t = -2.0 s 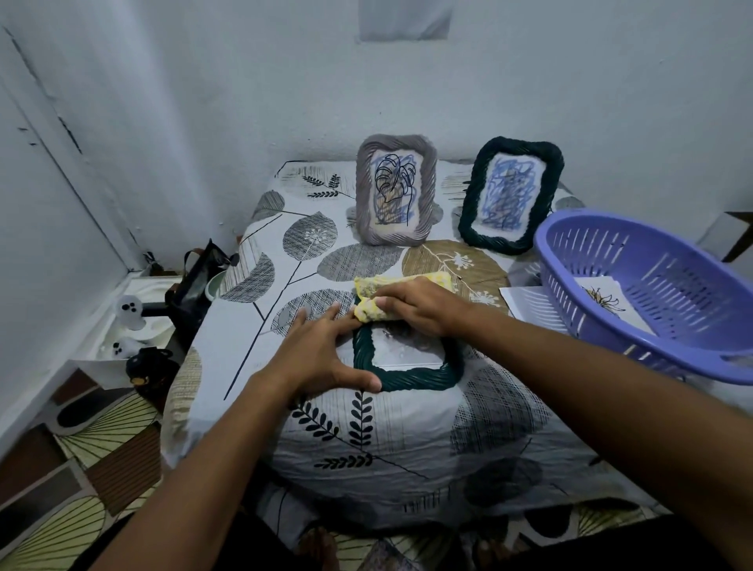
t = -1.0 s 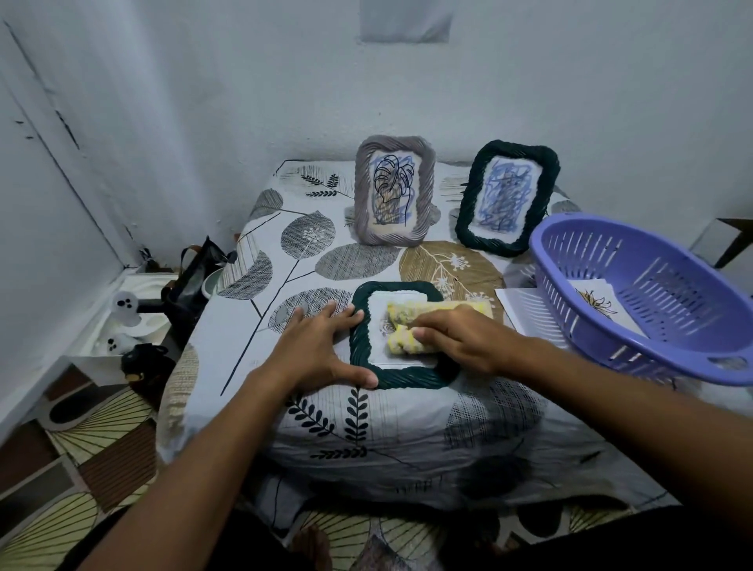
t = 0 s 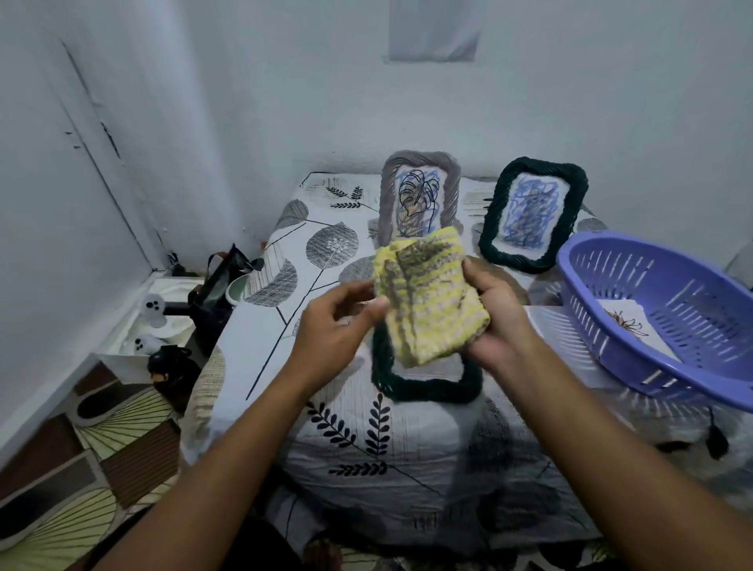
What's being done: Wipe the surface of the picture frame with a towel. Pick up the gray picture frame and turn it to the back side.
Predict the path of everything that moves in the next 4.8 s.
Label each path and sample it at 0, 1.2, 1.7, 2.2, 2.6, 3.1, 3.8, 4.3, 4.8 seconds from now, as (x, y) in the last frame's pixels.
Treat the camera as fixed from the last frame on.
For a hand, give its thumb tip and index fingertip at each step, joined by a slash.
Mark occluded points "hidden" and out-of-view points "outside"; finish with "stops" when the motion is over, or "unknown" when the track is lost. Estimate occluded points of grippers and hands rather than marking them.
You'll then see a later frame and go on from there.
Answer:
yellow knitted towel: (428, 295) (291, 339) (285, 331) stops
green picture frame with rose sketch: (426, 367) (426, 367) (428, 345) (429, 345) (438, 334) (405, 263) (306, 213) (302, 215) (300, 217)
left hand: (386, 302)/(380, 283) (282, 324)/(255, 292) (403, 329)/(392, 306) (418, 338)/(394, 309) (393, 333)/(386, 305) (354, 270)/(357, 259) (264, 202)/(292, 207) stops
right hand: (457, 261)/(424, 262) (311, 320)/(335, 320) (453, 315)/(453, 310) (465, 339)/(457, 326) (477, 339)/(476, 303) (445, 272)/(454, 236) (343, 219)/(341, 192) (337, 223)/(336, 197) (336, 224)/(334, 199)

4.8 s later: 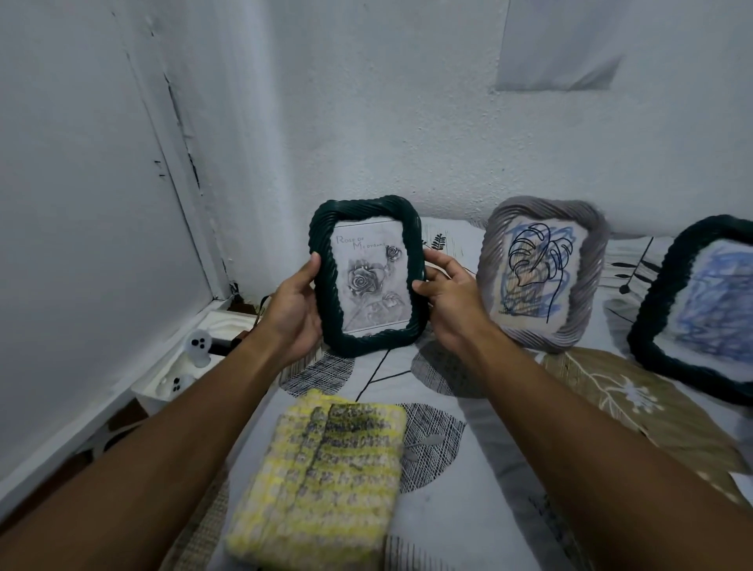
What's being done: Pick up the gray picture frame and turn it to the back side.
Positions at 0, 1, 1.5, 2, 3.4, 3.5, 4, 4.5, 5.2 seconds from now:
gray picture frame: (541, 273) (541, 273) (548, 274) (608, 308) outside outside outside outside outside
paper with black leaf drawing: (539, 272) (539, 272) (543, 272) (593, 303) (647, 516) (669, 529) hidden hidden hidden
left hand: (322, 256)/(354, 258) (504, 269)/(502, 254) (487, 271)/(492, 273) (496, 317)/(499, 301) (543, 472)/(539, 448) (678, 477)/(668, 453) outside/(689, 424) (585, 446)/(612, 469) (502, 482)/(512, 480)
right hand: (414, 288)/(415, 255) (618, 281)/(616, 269) (592, 295)/(578, 286) (692, 341)/(662, 330) outside/(743, 554) outside/(749, 553) outside outside outside/(706, 564)

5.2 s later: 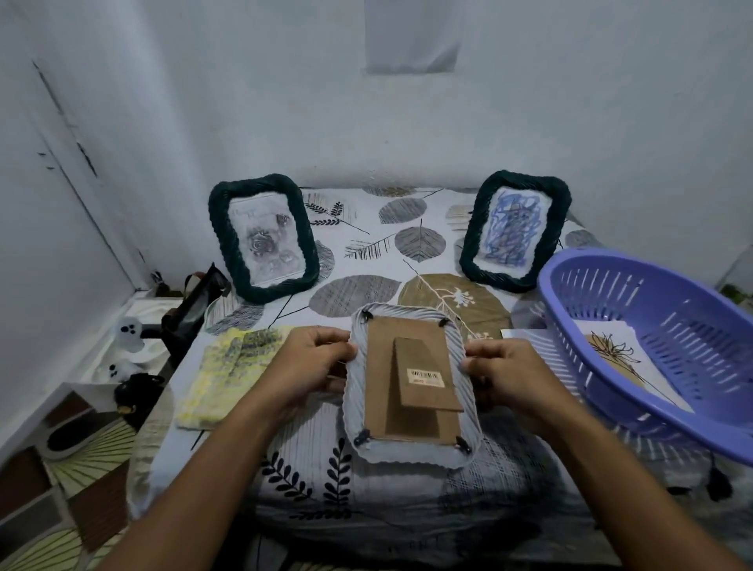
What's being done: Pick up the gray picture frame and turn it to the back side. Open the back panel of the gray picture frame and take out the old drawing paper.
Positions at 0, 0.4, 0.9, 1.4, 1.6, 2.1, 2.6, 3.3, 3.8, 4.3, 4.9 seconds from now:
gray picture frame: (411, 384) (405, 395) (401, 400) stops
brown cardboard back panel: (411, 379) (404, 390) (400, 398) stops
left hand: (354, 351)/(362, 350) (346, 363)/(347, 356) (345, 368)/(348, 355) (353, 343)/(341, 331) (366, 332)/(350, 324) (368, 332)/(358, 335) (356, 338)/(356, 333) (365, 407)/(341, 365) (369, 448)/(355, 400) (361, 440)/(344, 381) (356, 439)/(345, 383)
right hand: (463, 368)/(452, 364) (456, 371)/(445, 371) (398, 395)/(427, 329) (427, 342)/(440, 321) (434, 332)/(438, 331) (425, 335)/(431, 338) (429, 336)/(432, 330) (434, 415)/(444, 391) (439, 444)/(445, 398) (444, 439)/(449, 375) (448, 438)/(451, 373)

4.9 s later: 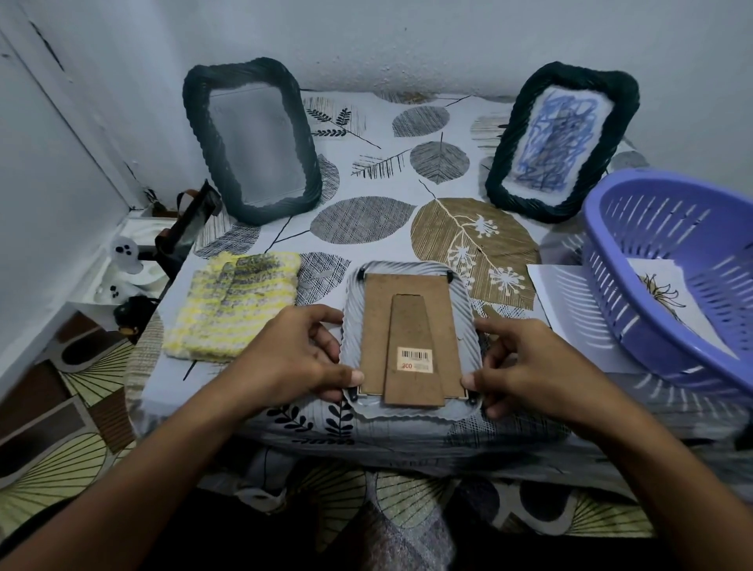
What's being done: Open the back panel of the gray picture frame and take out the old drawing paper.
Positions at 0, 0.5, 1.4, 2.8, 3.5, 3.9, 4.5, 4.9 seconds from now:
brown cardboard back panel: (409, 336) (409, 336) (409, 336) (372, 316) (380, 284) (424, 266) (507, 318) (505, 324)
left hand: (360, 376)/(350, 317) (357, 375)/(349, 322) (332, 322)/(322, 308) (347, 306)/(344, 288) (341, 262)/(334, 243) (386, 262)/(381, 241) (480, 361)/(458, 278) (497, 391)/(480, 294)
right hand: (460, 380)/(468, 311) (461, 373)/(467, 311) (451, 339)/(437, 305) (398, 321)/(394, 304) (413, 296)/(404, 259) (445, 289)/(468, 239) (518, 341)/(541, 280) (504, 341)/(528, 285)

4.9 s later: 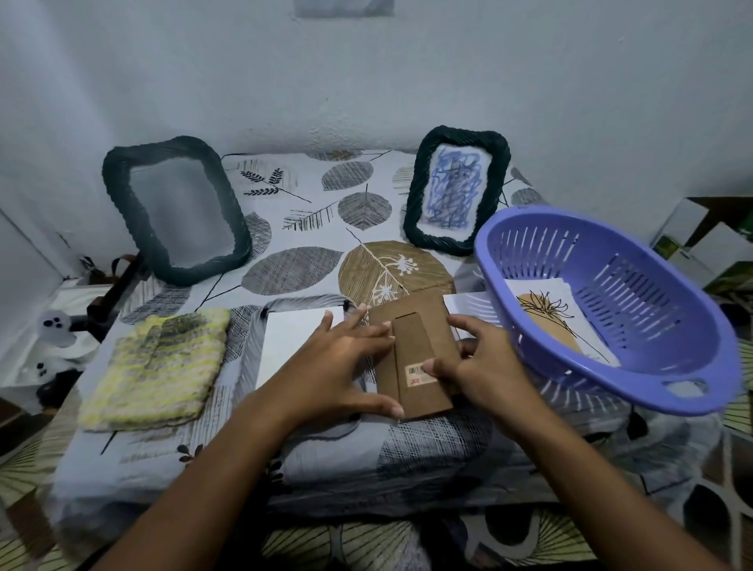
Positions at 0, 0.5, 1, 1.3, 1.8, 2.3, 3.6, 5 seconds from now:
brown cardboard back panel: (415, 353) (410, 359) (410, 355) (409, 354) (408, 378) stops
paper with black leaf drawing: (294, 347) (294, 347) (294, 347) (294, 347) (294, 347) (294, 347) (269, 363) (454, 327)
left hand: (407, 417)/(397, 327) (408, 423)/(400, 335) (372, 447)/(383, 342) (376, 442)/(384, 342) (357, 420)/(366, 321) (285, 410)/(285, 342) (293, 414)/(289, 345) (426, 328)/(404, 300)
right hand: (422, 369)/(440, 314) (416, 369)/(433, 357) (386, 412)/(382, 359) (384, 412)/(380, 359) (382, 387)/(391, 357) (357, 341)/(348, 327) (322, 348)/(330, 343) (495, 325)/(500, 280)

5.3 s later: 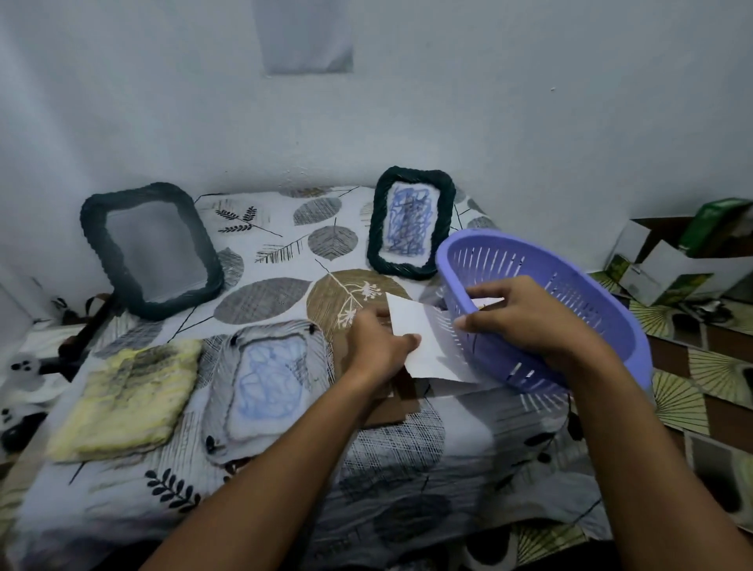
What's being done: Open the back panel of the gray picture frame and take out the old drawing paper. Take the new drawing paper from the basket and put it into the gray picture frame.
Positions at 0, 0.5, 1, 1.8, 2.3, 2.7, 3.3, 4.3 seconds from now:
paper with black leaf drawing: (433, 339) (447, 349) (448, 369) stops
paper with tan flower drawing: (485, 304) (485, 304) (485, 304) (496, 329) (504, 325) (504, 277) (347, 275) (247, 377)
purple plastic basket: (546, 311) (540, 311) (535, 312) (523, 317) (521, 318) (534, 314) stops
left hand: (421, 336)/(399, 311) (444, 344)/(419, 323) (438, 351)/(419, 332) (473, 311)/(439, 296) (473, 311)/(439, 294) (483, 265)/(466, 262) (338, 256)/(351, 245) (235, 378)/(227, 341)
right hand: (454, 323)/(454, 296) (443, 333)/(448, 300) (438, 330)/(446, 302) (501, 344)/(528, 322) (512, 326)/(534, 322) (506, 262)/(518, 265) (380, 243)/(366, 242) (295, 360)/(302, 352)

